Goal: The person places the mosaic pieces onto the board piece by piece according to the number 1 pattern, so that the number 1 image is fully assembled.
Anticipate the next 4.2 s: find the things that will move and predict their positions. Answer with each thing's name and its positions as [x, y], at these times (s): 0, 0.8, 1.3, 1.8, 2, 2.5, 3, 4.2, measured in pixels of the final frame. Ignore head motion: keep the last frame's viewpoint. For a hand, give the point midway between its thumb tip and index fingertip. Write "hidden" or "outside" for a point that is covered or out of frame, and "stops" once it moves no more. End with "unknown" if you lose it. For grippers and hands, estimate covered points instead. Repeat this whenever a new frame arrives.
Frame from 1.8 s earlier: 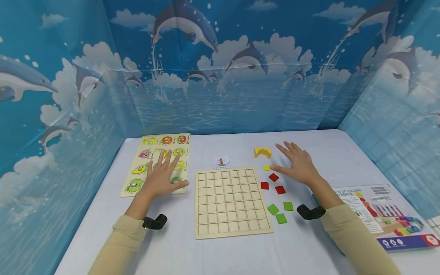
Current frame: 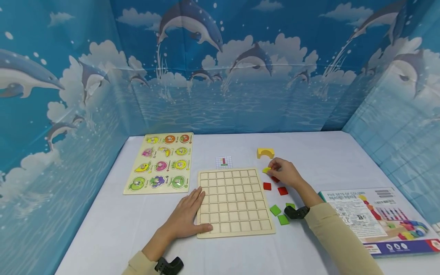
yellow square mosaic tile: [267, 170] [253, 171] [242, 172] [232, 176] [229, 176] [225, 180] [223, 182] [221, 182]
right hand: [275, 170] [263, 170] [250, 171] [240, 174] [237, 175] [233, 178] [230, 180] [229, 181]

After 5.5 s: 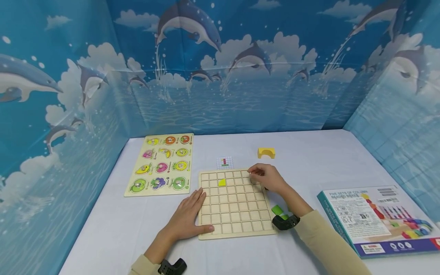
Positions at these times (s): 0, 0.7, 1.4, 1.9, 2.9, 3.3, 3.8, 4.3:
red square mosaic tile: [277, 178] [277, 178] [277, 177] [277, 178] [260, 175] [252, 176] [242, 177] [234, 179]
right hand: [256, 174] [280, 169] [283, 178] [283, 177] [265, 176] [256, 177] [246, 178] [239, 180]

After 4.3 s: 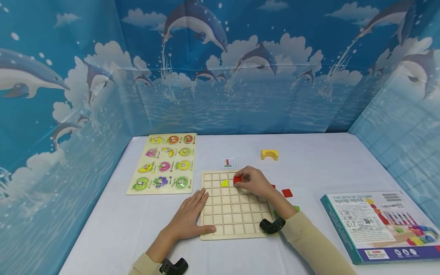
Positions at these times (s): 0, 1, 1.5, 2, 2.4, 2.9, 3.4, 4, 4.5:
right hand: [242, 181] [237, 183] [237, 183] [240, 184] [247, 184] [258, 183] [272, 181] [287, 181] [290, 190]

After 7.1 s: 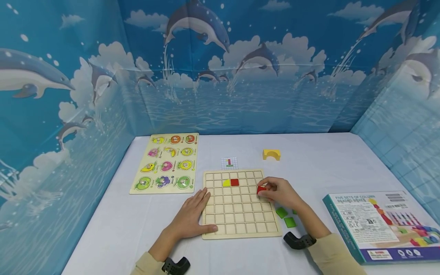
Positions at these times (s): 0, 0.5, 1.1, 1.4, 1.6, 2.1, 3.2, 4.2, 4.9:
red square mosaic tile: [261, 189] [252, 190] [240, 190] [237, 189] stops
right hand: [264, 190] [255, 191] [244, 191] [241, 190] [240, 190] [240, 189] [244, 189] [262, 184] [280, 179]

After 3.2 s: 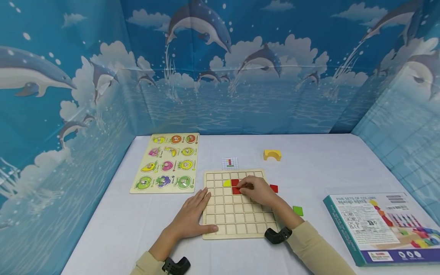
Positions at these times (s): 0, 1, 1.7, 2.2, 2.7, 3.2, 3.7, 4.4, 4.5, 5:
red square mosaic tile: [274, 188] [274, 188] [274, 188] [273, 188] [274, 188] [275, 189] [273, 188] [266, 189] [264, 189] [257, 191]
right hand: [245, 189] [262, 185] [281, 179] [281, 185] [280, 188] [282, 186] [280, 184] [272, 186] [271, 186] [262, 187]

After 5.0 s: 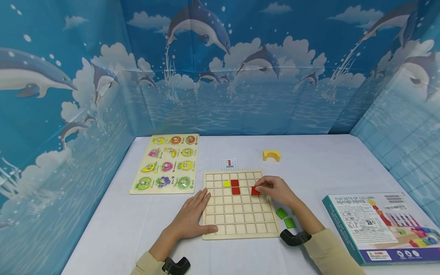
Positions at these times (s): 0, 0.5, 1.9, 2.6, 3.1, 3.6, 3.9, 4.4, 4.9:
red square mosaic tile: [256, 191] [247, 193] [237, 198] stops
right hand: [262, 187] [253, 189] [243, 196] [243, 198] [246, 197] [255, 195] [262, 194] [274, 193] [289, 191]

